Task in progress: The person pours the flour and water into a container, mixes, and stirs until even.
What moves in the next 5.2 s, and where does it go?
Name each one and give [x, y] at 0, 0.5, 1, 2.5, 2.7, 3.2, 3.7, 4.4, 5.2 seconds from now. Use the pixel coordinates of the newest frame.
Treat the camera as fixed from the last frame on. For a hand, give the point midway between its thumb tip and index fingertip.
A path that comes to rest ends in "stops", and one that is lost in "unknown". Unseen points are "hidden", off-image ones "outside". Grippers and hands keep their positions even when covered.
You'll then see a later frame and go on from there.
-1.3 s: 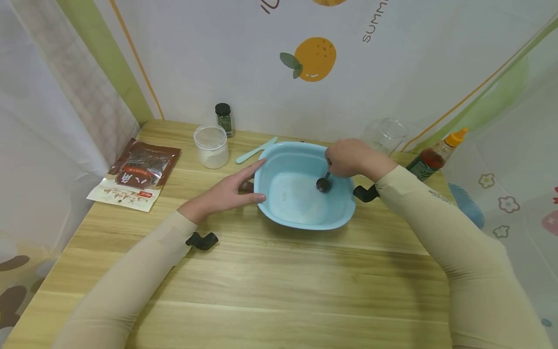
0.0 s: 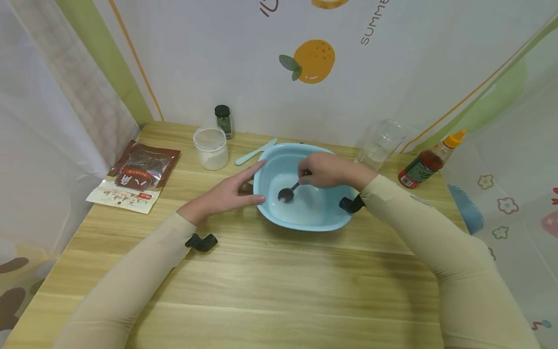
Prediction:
dark metal spoon: [293, 188] [305, 203] [297, 174] [317, 185] [311, 191] [301, 175] [312, 191] [313, 175] [300, 175]
right hand: [302, 183] [312, 193] [306, 171] [326, 176] [318, 183] [311, 170] [320, 181] [325, 167] [309, 171]

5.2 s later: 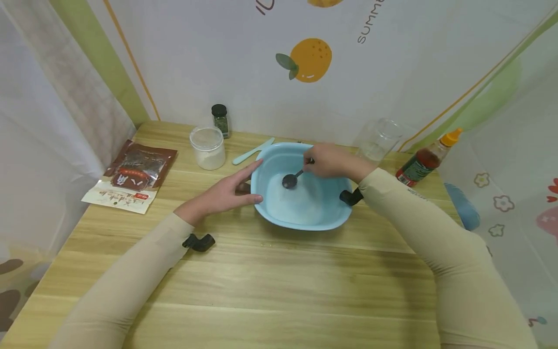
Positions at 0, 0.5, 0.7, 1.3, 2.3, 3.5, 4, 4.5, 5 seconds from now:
dark metal spoon: [297, 174] [312, 191] [302, 198] [285, 171] [325, 182] [304, 170] [302, 193] [310, 180] [303, 180]
right hand: [306, 170] [319, 182] [309, 187] [293, 168] [334, 173] [315, 165] [310, 183] [318, 173] [312, 173]

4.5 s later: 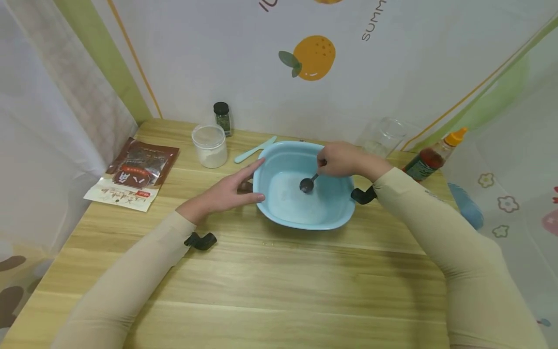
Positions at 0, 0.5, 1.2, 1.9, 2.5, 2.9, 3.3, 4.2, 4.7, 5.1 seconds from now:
dark metal spoon: [312, 179] [305, 179] [297, 175] [300, 191] [293, 191] [309, 190] [285, 184] [310, 202] [290, 191] [300, 172]
right hand: [321, 172] [315, 173] [307, 170] [311, 183] [304, 184] [314, 181] [294, 180] [317, 192] [300, 185] [307, 169]

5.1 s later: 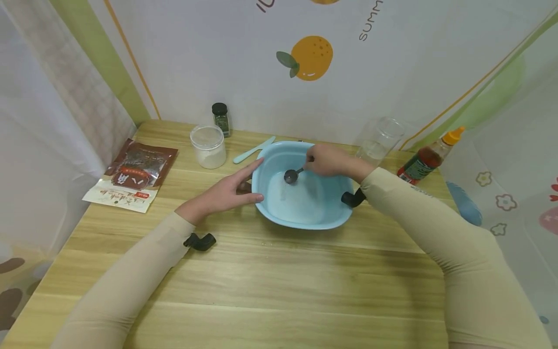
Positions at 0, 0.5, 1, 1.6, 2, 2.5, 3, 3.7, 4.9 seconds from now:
dark metal spoon: [298, 172] [296, 199] [316, 178] [288, 182] [303, 193] [314, 173] [317, 169] [325, 170] [345, 172]
right hand: [306, 169] [304, 190] [327, 166] [297, 179] [310, 188] [324, 173] [326, 170] [336, 173] [361, 177]

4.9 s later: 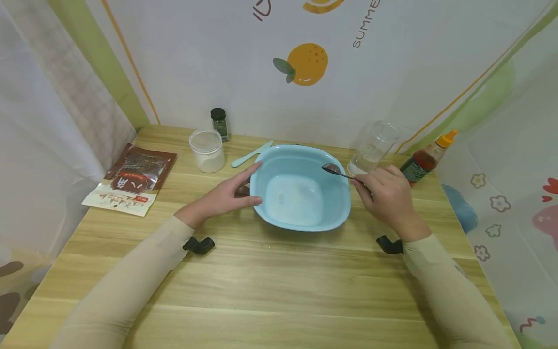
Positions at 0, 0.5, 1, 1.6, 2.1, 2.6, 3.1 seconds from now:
dark metal spoon: [341, 174] [363, 173] [368, 179] [369, 187] [367, 194] [364, 199] [363, 199]
right hand: [356, 179] [376, 177] [380, 184] [379, 191] [374, 205] [370, 210] [368, 211]

